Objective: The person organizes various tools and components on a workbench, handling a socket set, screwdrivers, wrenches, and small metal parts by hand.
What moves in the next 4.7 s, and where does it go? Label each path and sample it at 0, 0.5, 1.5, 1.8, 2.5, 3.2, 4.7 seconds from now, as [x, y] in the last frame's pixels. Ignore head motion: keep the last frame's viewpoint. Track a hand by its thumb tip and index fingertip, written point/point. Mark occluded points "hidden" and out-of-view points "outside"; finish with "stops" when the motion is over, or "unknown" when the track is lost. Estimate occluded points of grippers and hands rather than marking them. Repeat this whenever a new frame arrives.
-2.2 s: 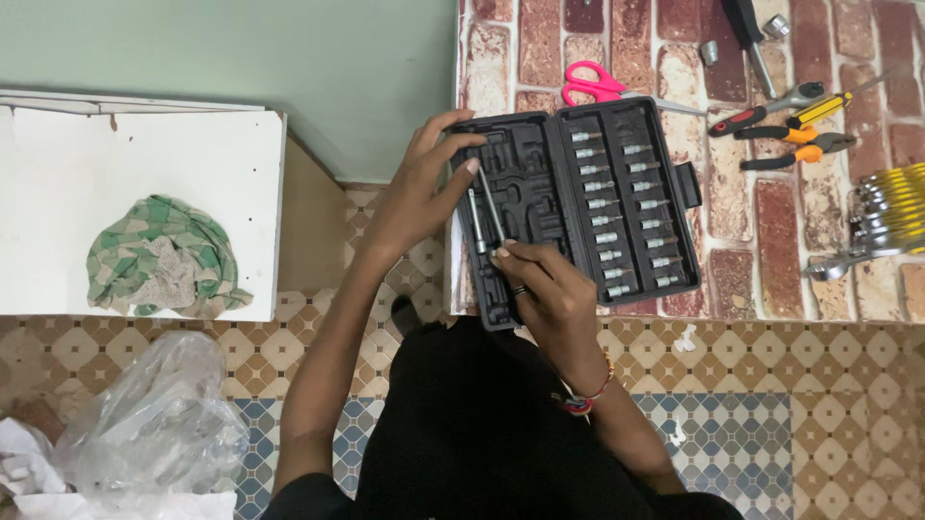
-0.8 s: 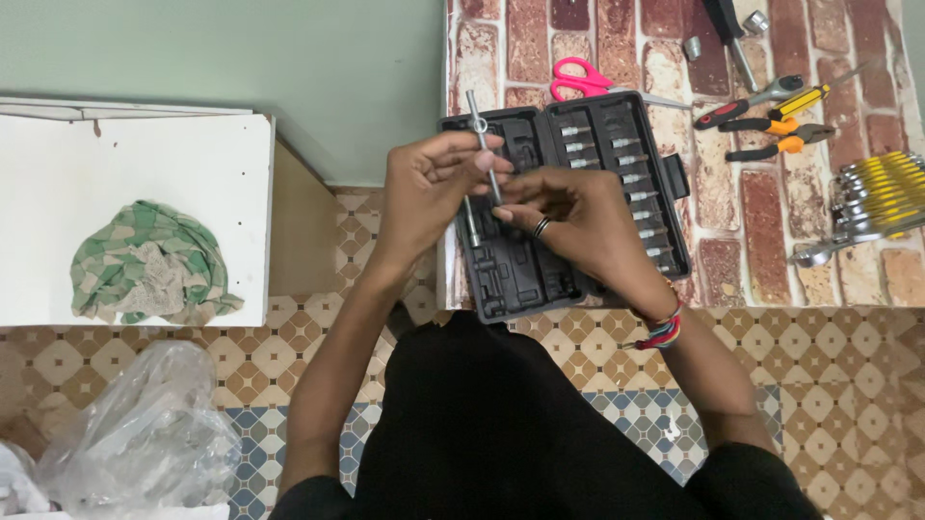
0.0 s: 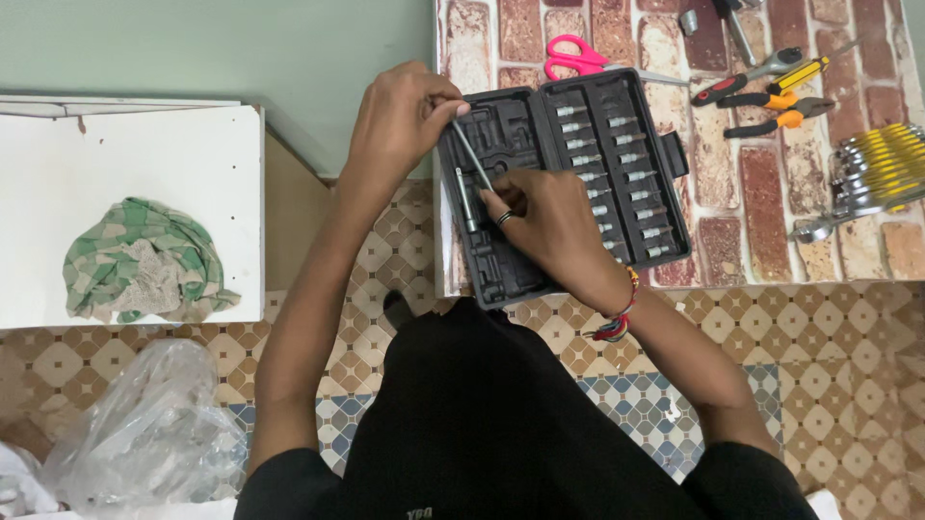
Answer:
silver sliding T-handle bar: [473, 157] [483, 158] [473, 162] [475, 162] [479, 159] [510, 149] [486, 160]
left hand: [466, 105]/[453, 99] [462, 120]/[459, 115] [464, 124]/[453, 106] [456, 141]/[468, 113] [459, 137]/[466, 111] [471, 135]/[473, 104] [473, 134]/[472, 112]
right hand: [484, 197]/[495, 194] [494, 197]/[508, 202] [487, 219]/[487, 196] [491, 229]/[485, 197] [490, 210]/[496, 192] [527, 184]/[527, 168] [492, 201]/[505, 186]

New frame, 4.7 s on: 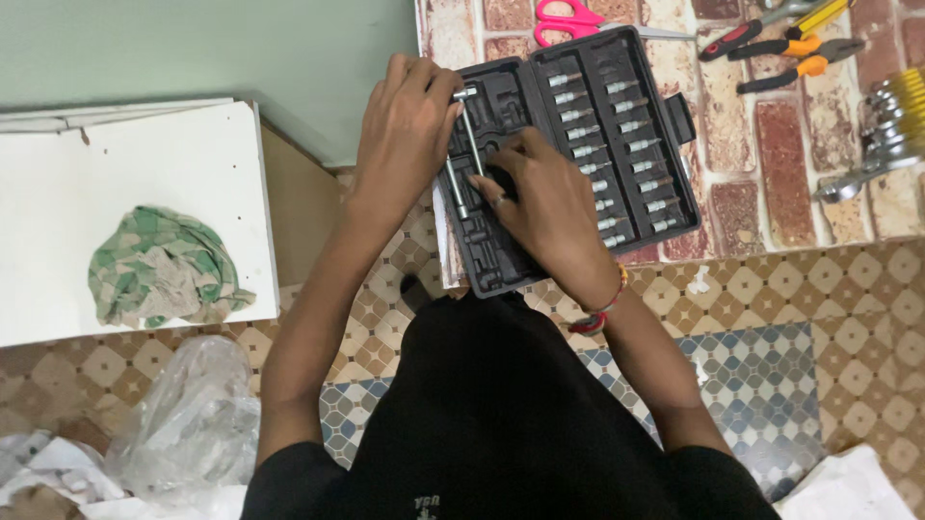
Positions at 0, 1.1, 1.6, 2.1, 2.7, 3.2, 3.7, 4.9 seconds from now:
silver sliding T-handle bar: [473, 140] [704, 155] stops
yellow-handled flathead screwdriver: [834, 6] [834, 6] [818, 31] [805, 109] [502, 179] [492, 190] [500, 198] [511, 207]
left hand: [456, 112]/[452, 89] [700, 266]/[707, 223] [713, 290]/[724, 248] [481, 190]/[491, 171] [468, 114]/[466, 92] [465, 126]/[472, 98] [474, 128]/[479, 100] [465, 143]/[482, 105]
right hand: [479, 185]/[492, 167] [741, 176]/[739, 171] [822, 55]/[830, 17] [786, 128]/[809, 112] [528, 207]/[502, 172] [507, 257]/[511, 215] [513, 263]/[515, 229] [515, 268]/[523, 221]

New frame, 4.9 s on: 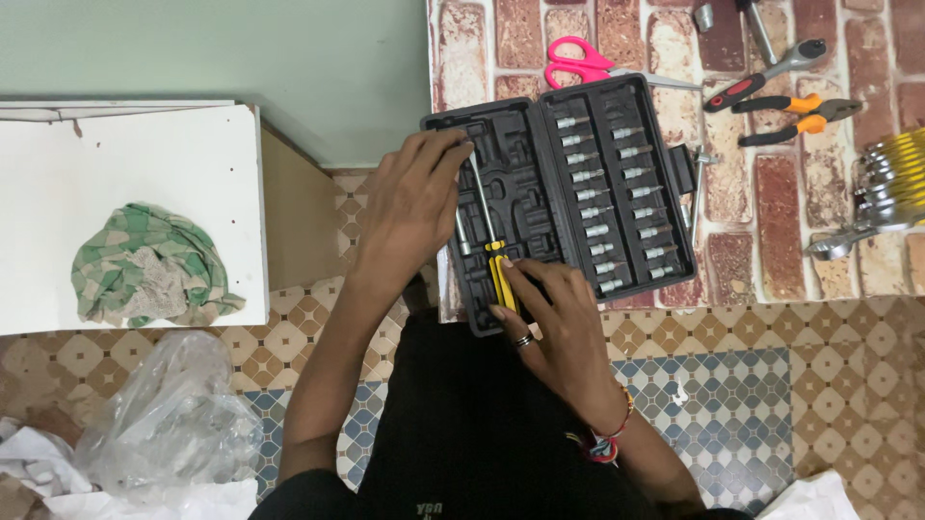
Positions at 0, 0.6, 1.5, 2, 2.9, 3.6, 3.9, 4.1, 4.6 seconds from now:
yellow-handled flathead screwdriver: [494, 247] [499, 251] [493, 251] [516, 240] stops
small chrome bit socket: hidden hidden hidden hidden [722, 221] [735, 212] [714, 173] [723, 161] [723, 202]
left hand: [451, 180]/[468, 144] [458, 188]/[476, 145] [478, 223]/[477, 185] [597, 345]/[598, 311] [679, 290]/[680, 252] [658, 370]/[661, 341] [661, 413]/[669, 388] [662, 421]/[664, 401] [728, 375]/[729, 353]
right hand: [497, 309]/[506, 263] [516, 310]/[523, 272] [519, 311]/[513, 274] [600, 315]/[599, 277] [748, 256]/[747, 246] [721, 228]/[725, 201] [695, 192]/[692, 163] [698, 179]/[690, 153] [741, 193]/[733, 183]

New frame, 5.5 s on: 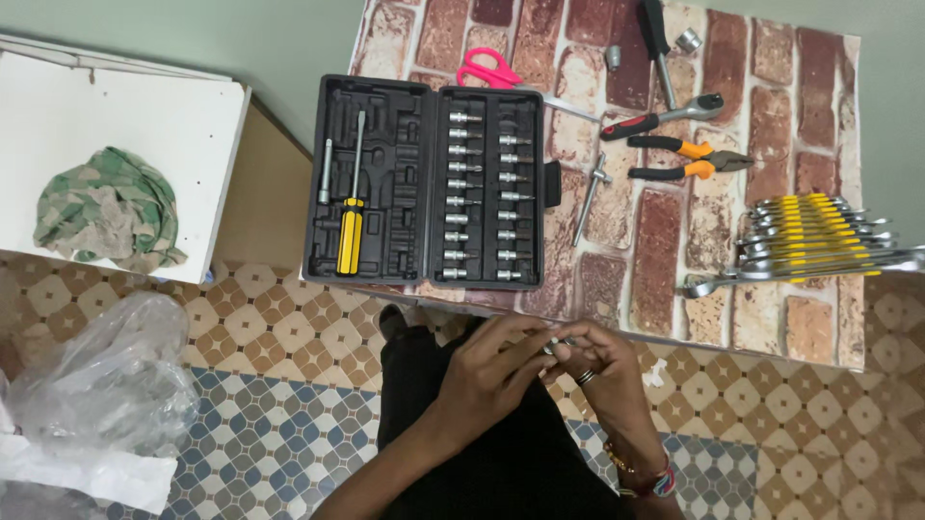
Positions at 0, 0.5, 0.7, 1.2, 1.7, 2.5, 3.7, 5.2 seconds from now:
small chrome bit socket: [552, 347] [544, 335] [532, 330] [481, 290] [457, 213] [413, 232] [475, 308] [501, 110]
left hand: [550, 363]/[554, 331] [499, 354]/[516, 317] [473, 351]/[495, 326] [467, 296]/[473, 278] [323, 206]/[322, 182] [399, 246]/[407, 219] [452, 321]/[448, 305] [468, 126]/[488, 103]
right hand: [555, 347]/[548, 334] [529, 345]/[523, 329] [522, 340]/[519, 323] [506, 299]/[491, 285] [463, 225]/[465, 219] [434, 241]/[434, 234] [488, 317]/[479, 299] [533, 120]/[516, 110]

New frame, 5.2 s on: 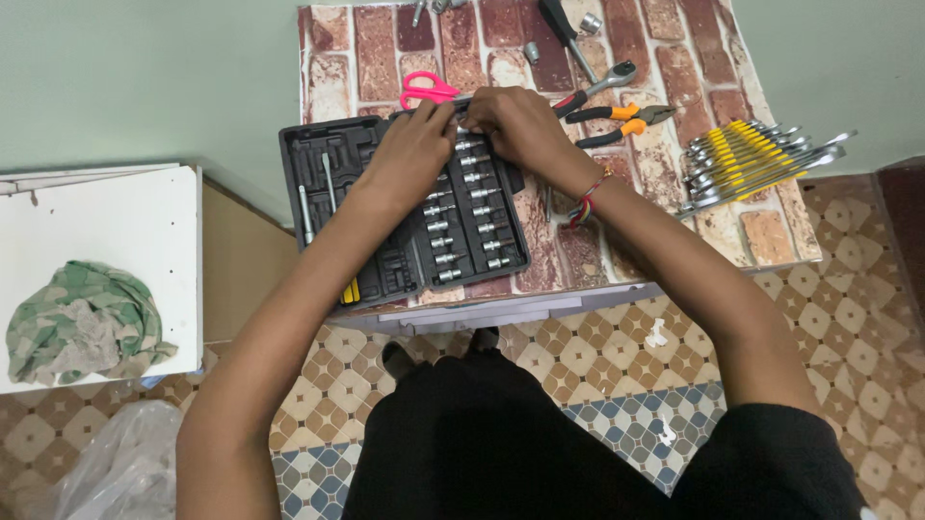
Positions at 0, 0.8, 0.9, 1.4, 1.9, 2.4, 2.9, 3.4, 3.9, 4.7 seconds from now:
small chrome bit socket: [462, 127] [464, 138] [466, 140] [360, 240] [401, 330] [422, 387] [441, 389] [459, 390] [485, 386] [508, 425]
left hand: [435, 149]/[449, 124] [437, 169]/[452, 129] [434, 168]/[449, 126] [367, 253]/[356, 213] [373, 332]/[387, 321] [423, 385]/[433, 365] [438, 391]/[445, 367] [473, 394]/[456, 372] [495, 402]/[481, 364] [486, 412]/[500, 402]
right hand: [494, 129]/[476, 124] [481, 136]/[470, 126] [497, 138]/[472, 127] [386, 238]/[375, 230] [475, 312]/[445, 326] [461, 404]/[447, 385] [490, 397]/[486, 385] [497, 397]/[491, 378] [502, 374]/[512, 385] [534, 408]/[487, 390]

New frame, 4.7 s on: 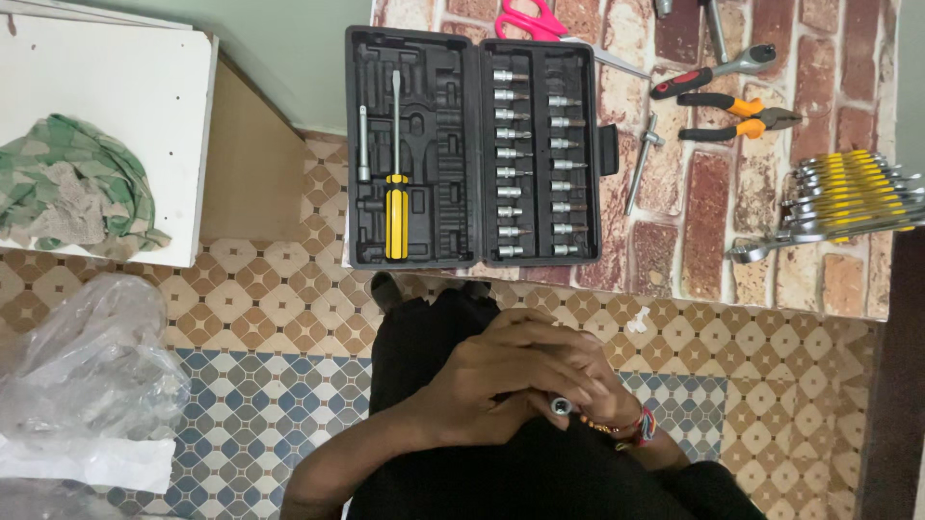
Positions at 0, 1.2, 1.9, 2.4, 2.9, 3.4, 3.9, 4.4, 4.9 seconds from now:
small chrome bit socket: [561, 407] [508, 346] [519, 340] [508, 341] [440, 321] [511, 268] [591, 37] [574, 43] [577, 30]
left hand: [550, 394]/[578, 392] [510, 356]/[528, 357] [534, 359]/[547, 352] [514, 355]/[527, 322] [446, 336]/[439, 305] [493, 284]/[503, 262] [583, 42]/[584, 27] [541, 58]/[559, 37] [519, 71]/[515, 62]
right hand: [582, 390]/[531, 359] [530, 361]/[511, 394] [539, 347]/[517, 371] [504, 339]/[504, 320] [449, 342]/[444, 314] [524, 266]/[524, 254] [596, 40]/[599, 20] [592, 48]/[586, 38] [602, 59]/[594, 41]

